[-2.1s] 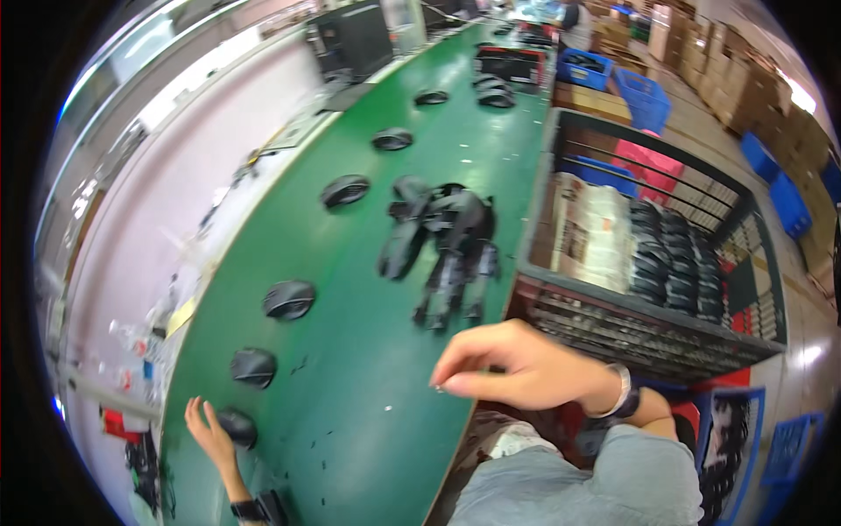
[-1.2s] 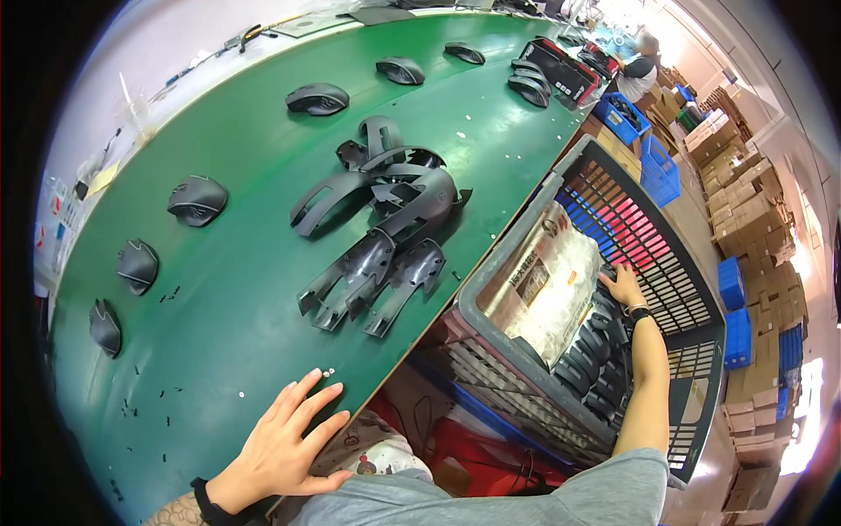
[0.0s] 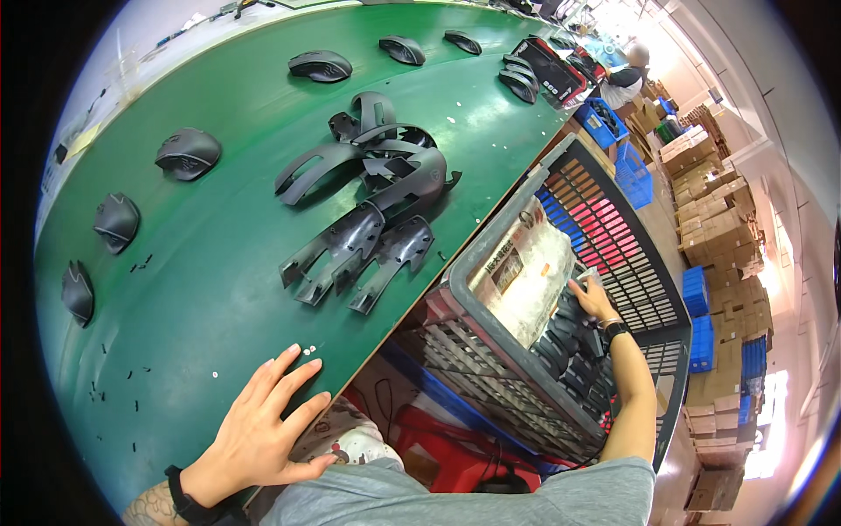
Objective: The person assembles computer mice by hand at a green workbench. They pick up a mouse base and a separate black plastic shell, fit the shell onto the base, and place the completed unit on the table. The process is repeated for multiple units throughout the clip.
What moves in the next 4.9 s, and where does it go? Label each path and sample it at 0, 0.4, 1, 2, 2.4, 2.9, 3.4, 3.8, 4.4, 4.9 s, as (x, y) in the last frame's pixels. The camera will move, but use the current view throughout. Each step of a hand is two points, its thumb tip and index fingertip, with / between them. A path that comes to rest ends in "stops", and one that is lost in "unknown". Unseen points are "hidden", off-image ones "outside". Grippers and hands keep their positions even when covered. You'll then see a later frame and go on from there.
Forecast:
first stack of black mouse shells: (565, 322) (567, 333) (568, 336) (593, 316) (409, 157) (298, 218) stops
right hand: (570, 283)/(584, 280) (567, 313)/(581, 293) (564, 346)/(576, 300) (589, 323)/(602, 285) (431, 189)/(443, 78) (387, 221)/(392, 115) (545, 366)/(542, 349) (548, 377)/(547, 360) (544, 398)/(532, 361) (558, 387)/(546, 363)

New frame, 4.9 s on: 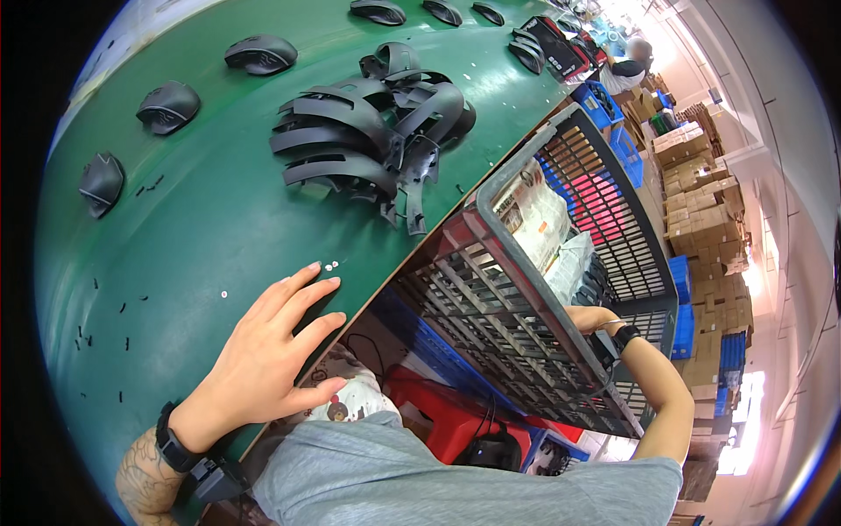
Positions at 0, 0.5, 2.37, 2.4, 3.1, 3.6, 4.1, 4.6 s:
second stack of black mouse shells: hidden (588, 302) (551, 279) (549, 271) (542, 87) (428, 111) stops
right hand: (556, 342)/(542, 321) (596, 303)/(573, 278) (541, 286)/(525, 269) (546, 281)/(528, 265) (578, 85)/(540, 63) (460, 72)/(470, 36) (624, 252)/(626, 252) (588, 271)/(603, 267)

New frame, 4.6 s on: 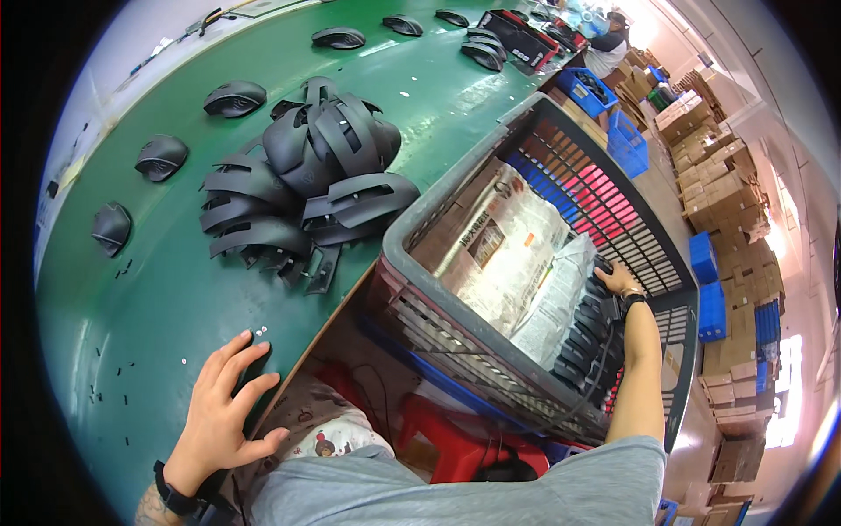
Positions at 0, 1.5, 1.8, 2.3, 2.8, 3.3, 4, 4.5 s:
third stack of black mouse shells: (589, 329) (590, 348) (592, 356) (589, 360) (577, 357) (577, 370) (561, 383) hidden
right hand: (594, 272)/(612, 264) (602, 290)/(608, 292) (603, 311)/(612, 304) (602, 339)/(605, 310) (596, 342)/(599, 310) (589, 363)/(600, 318) (595, 372)/(585, 347) (594, 369)/(587, 351)

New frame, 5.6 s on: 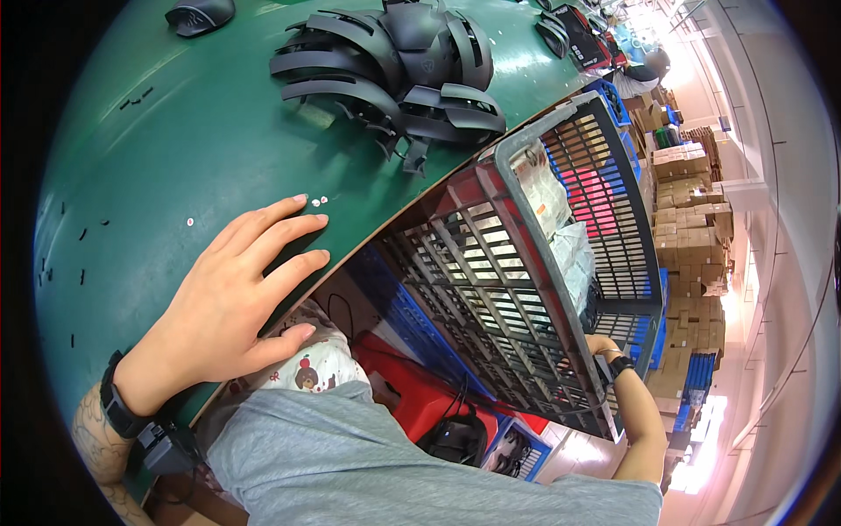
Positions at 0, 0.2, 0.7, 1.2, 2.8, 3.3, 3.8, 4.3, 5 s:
third stack of black mouse shells: hidden hidden hidden hidden (580, 38) (318, 47) (308, 66) (285, 73) (285, 73)
black mouse top shell: hidden hidden hidden hidden hidden hidden (122, 48) (122, 48) (215, 17)
right hand: (564, 366)/(563, 330) (562, 365)/(561, 333) (565, 369)/(561, 342) (563, 371)/(558, 347) (619, 57)/(580, 30) (257, 82)/(325, 43) (282, 92)/outside (220, 54)/outside (235, 18)/(241, 6)

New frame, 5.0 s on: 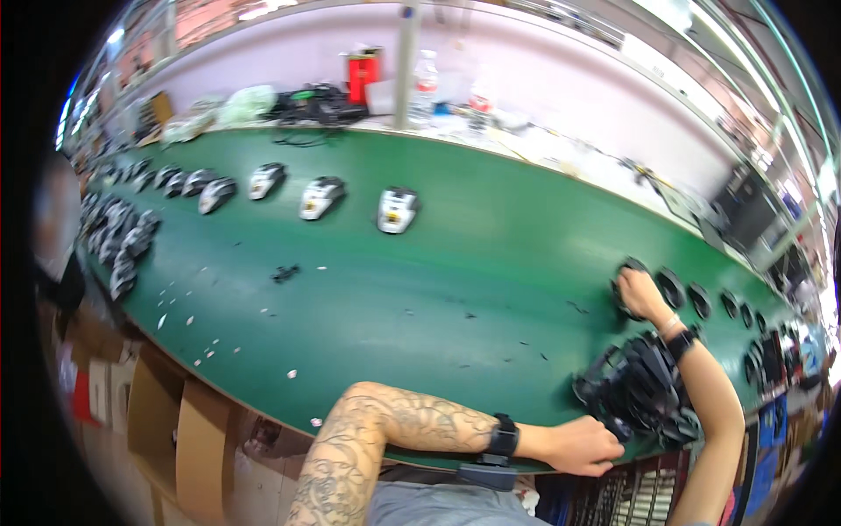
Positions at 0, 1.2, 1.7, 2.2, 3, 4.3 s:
black mouse top shell: (626, 292) (499, 375) (512, 349) (541, 308) (577, 288) (547, 299)
white and black mouse base: (397, 209) (397, 209) (397, 209) (397, 209) (477, 241) (545, 306)
left hand: (608, 471)/(605, 458) (495, 296)/(503, 313) (524, 290)/(526, 306) (516, 257)/(503, 243) (476, 230)/(466, 226) (563, 328)/(553, 310)
right hand: (621, 289)/(623, 278) (541, 319)/(517, 305) (524, 345)/(545, 291) (535, 339)/(556, 294) (557, 331)/(564, 297) (545, 334)/(571, 297)

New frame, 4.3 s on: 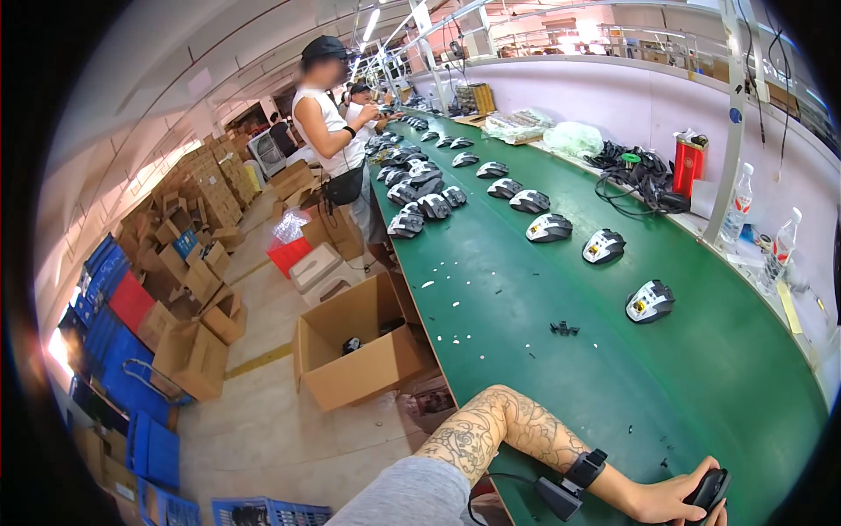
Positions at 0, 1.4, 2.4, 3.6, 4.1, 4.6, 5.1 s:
black mouse top shell: (711, 490) (703, 484) (703, 479) (704, 485) (723, 492) (728, 419) (732, 423)
white and black mouse base: (706, 493) (697, 486) (695, 482) (698, 487) (716, 494) (724, 419) (731, 426)
left hand: (699, 515)/(708, 495) (709, 482)/(710, 453) (707, 433)/(708, 456) (714, 440)/(706, 465) (711, 485)/(718, 479) (716, 407)/(728, 392) outside
right hand: (685, 511)/(725, 495) (689, 525)/(683, 515) (692, 519)/(681, 518) (673, 515)/(704, 504) (693, 517)/(707, 513) (677, 520)/(696, 507) outside

